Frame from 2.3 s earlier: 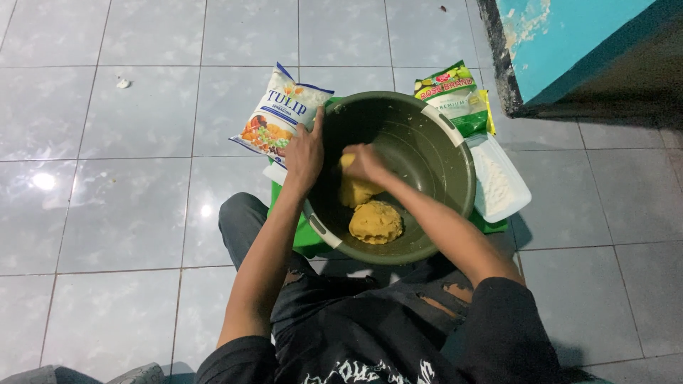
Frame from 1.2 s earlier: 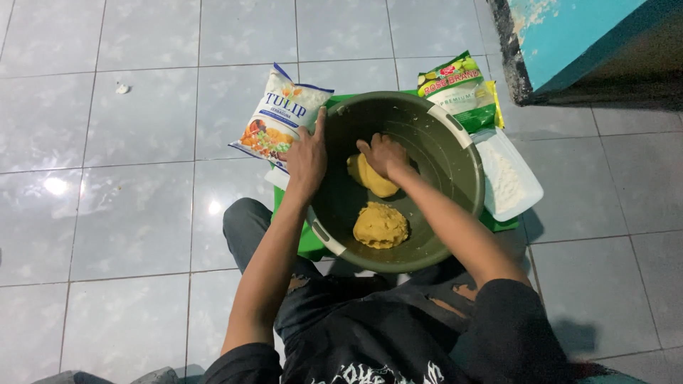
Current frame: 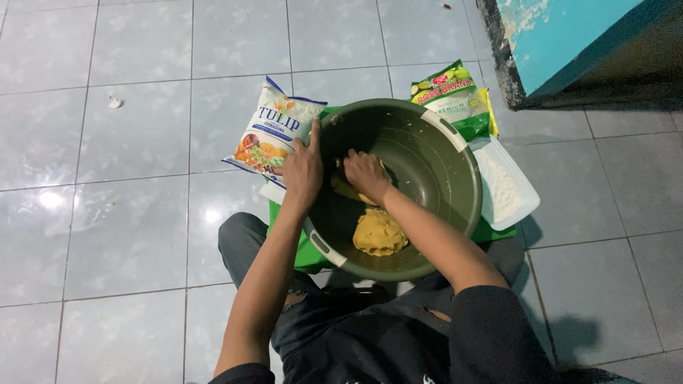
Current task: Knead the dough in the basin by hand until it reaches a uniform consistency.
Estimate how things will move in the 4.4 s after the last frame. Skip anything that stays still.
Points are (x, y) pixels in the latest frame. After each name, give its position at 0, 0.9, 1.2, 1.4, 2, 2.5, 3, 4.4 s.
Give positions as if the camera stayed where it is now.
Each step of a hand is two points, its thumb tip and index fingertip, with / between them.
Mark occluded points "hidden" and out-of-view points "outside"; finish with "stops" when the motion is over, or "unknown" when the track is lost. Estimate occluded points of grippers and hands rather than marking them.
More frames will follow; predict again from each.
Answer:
yellow dough lump: (357, 182) (364, 187) (369, 187) (364, 191) (366, 198) (372, 206) (370, 206) (374, 199)
left hand: (314, 154)/(316, 121) (314, 157)/(319, 124) (319, 153)/(313, 128) (320, 152)/(316, 126) (321, 153)/(320, 131) (323, 152)/(323, 129) (323, 164)/(322, 136) (321, 149)/(323, 126)
right hand: (350, 167)/(351, 165) (346, 170)/(354, 152) (350, 153)/(361, 161) (350, 178)/(352, 162) (349, 174)/(350, 168) (344, 194)/(356, 186) (351, 183)/(358, 183) (357, 175)/(361, 173)

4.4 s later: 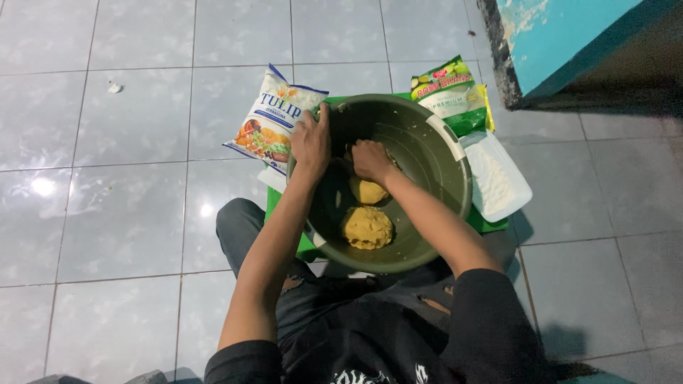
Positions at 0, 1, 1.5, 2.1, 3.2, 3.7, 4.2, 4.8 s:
yellow dough lump: (369, 182) (369, 181) (367, 183) (367, 189) (371, 183) (368, 186) (368, 182) (352, 186)
left hand: (319, 128)/(322, 105) (321, 132)/(321, 106) (321, 130)/(322, 105) (320, 128)/(324, 104) (321, 126)/(323, 104) (322, 128)/(325, 105) (325, 141)/(321, 105) (359, 186)/(352, 157)
right hand: (353, 158)/(357, 157) (355, 176)/(359, 177) (347, 170)/(354, 167) (344, 186)/(356, 176) (355, 163)/(365, 171) (348, 175)/(350, 176) (342, 160)/(352, 158) (354, 154)/(358, 158)

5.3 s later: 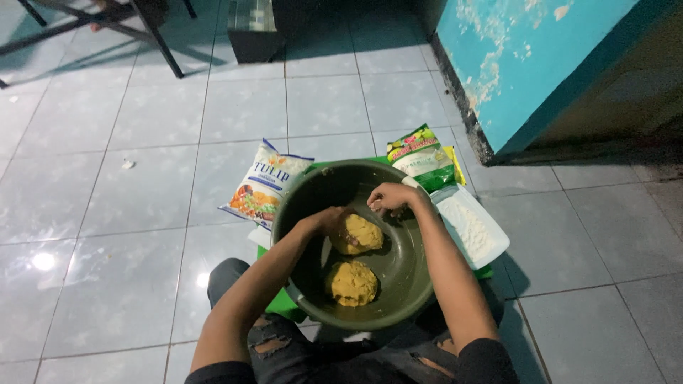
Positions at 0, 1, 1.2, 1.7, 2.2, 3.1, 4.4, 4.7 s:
yellow dough lump: (356, 234) (332, 213) (337, 216) (341, 216) (338, 216) (337, 209) stops
left hand: (354, 245)/(354, 212) (329, 211)/(332, 193) (342, 190)/(333, 189) (347, 198)/(337, 194) (348, 208)/(343, 200) (350, 194)/(346, 187) (345, 197)/(339, 190) (354, 202)/(339, 187)

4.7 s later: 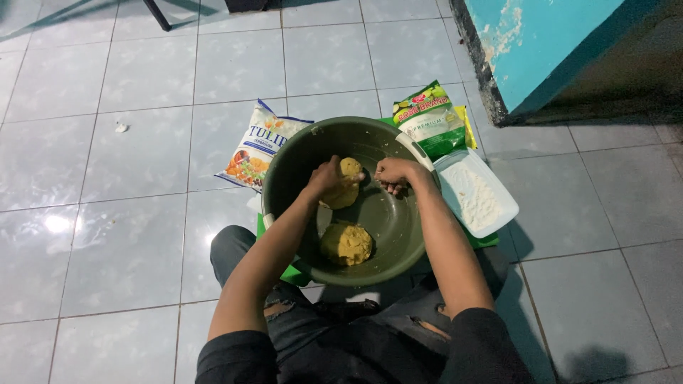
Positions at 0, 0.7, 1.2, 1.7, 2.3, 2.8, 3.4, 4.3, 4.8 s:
yellow dough lump: (341, 183) (347, 193) (351, 186) (344, 175) (345, 184) (345, 188) (350, 185) (347, 187) (342, 199)
left hand: (355, 178)/(340, 162) (371, 201)/(368, 166) (365, 191)/(362, 159) (351, 171)/(345, 143) (354, 144)/(348, 155) (357, 154)/(353, 157) (354, 151)/(348, 162) (345, 158)/(336, 165) (345, 178)/(338, 172)
right hand: (374, 177)/(381, 183) (376, 183)/(387, 185) (377, 189)/(385, 191) (379, 190)/(379, 189) (364, 194)/(365, 192) (370, 192)/(373, 188) (369, 182)/(369, 182) (377, 185)/(378, 187) (376, 190)/(368, 179)

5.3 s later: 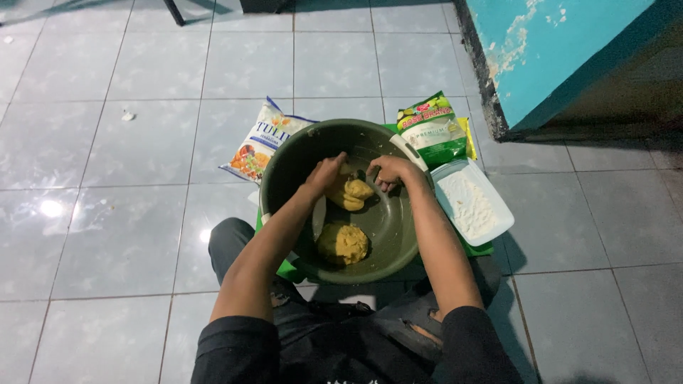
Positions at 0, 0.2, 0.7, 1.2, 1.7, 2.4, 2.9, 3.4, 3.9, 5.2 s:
yellow dough lump: (348, 190) (348, 188) (357, 200) (355, 193) (358, 201) (355, 204) (361, 204) (349, 191) (359, 203) (351, 194)
left hand: (346, 178)/(348, 161) (346, 152)/(350, 160) (356, 174)/(355, 168) (366, 164)/(353, 175) (365, 177)/(361, 168) (374, 198)/(368, 180) (370, 216)/(374, 185) (373, 157)/(355, 164) (379, 205)/(366, 182) (363, 142)/(360, 158)
right hand: (379, 180)/(370, 174) (380, 174)/(372, 171) (388, 180)/(375, 174) (386, 171)/(375, 170) (387, 175)/(375, 171) (386, 173)/(374, 167) (389, 174)/(377, 168) stops

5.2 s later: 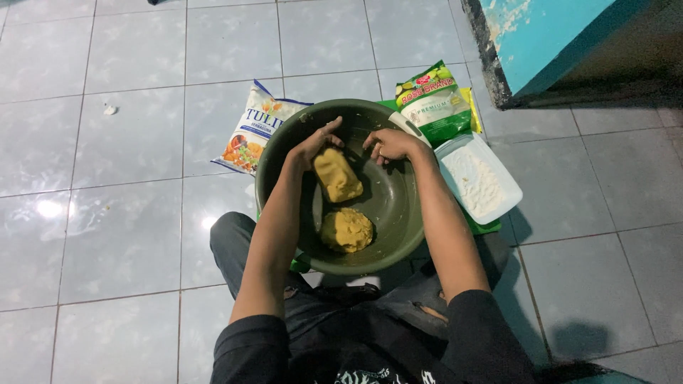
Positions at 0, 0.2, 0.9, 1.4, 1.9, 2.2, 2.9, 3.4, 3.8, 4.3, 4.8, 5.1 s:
yellow dough lump: (337, 175) (339, 181) (344, 184) (344, 185) (344, 176) (351, 188) (347, 181) (347, 184) (347, 187) (348, 188) (344, 184) (341, 184)
left hand: (344, 119)/(344, 135) (357, 152)/(349, 157) (357, 162)/(361, 152) (355, 174)/(351, 159) (340, 144)/(337, 153) (370, 173)/(355, 152) (360, 159)/(346, 152) (351, 163)/(349, 147) (374, 174)/(351, 171) (365, 186)/(360, 163) (354, 171)/(349, 155) (360, 172)/(351, 156)

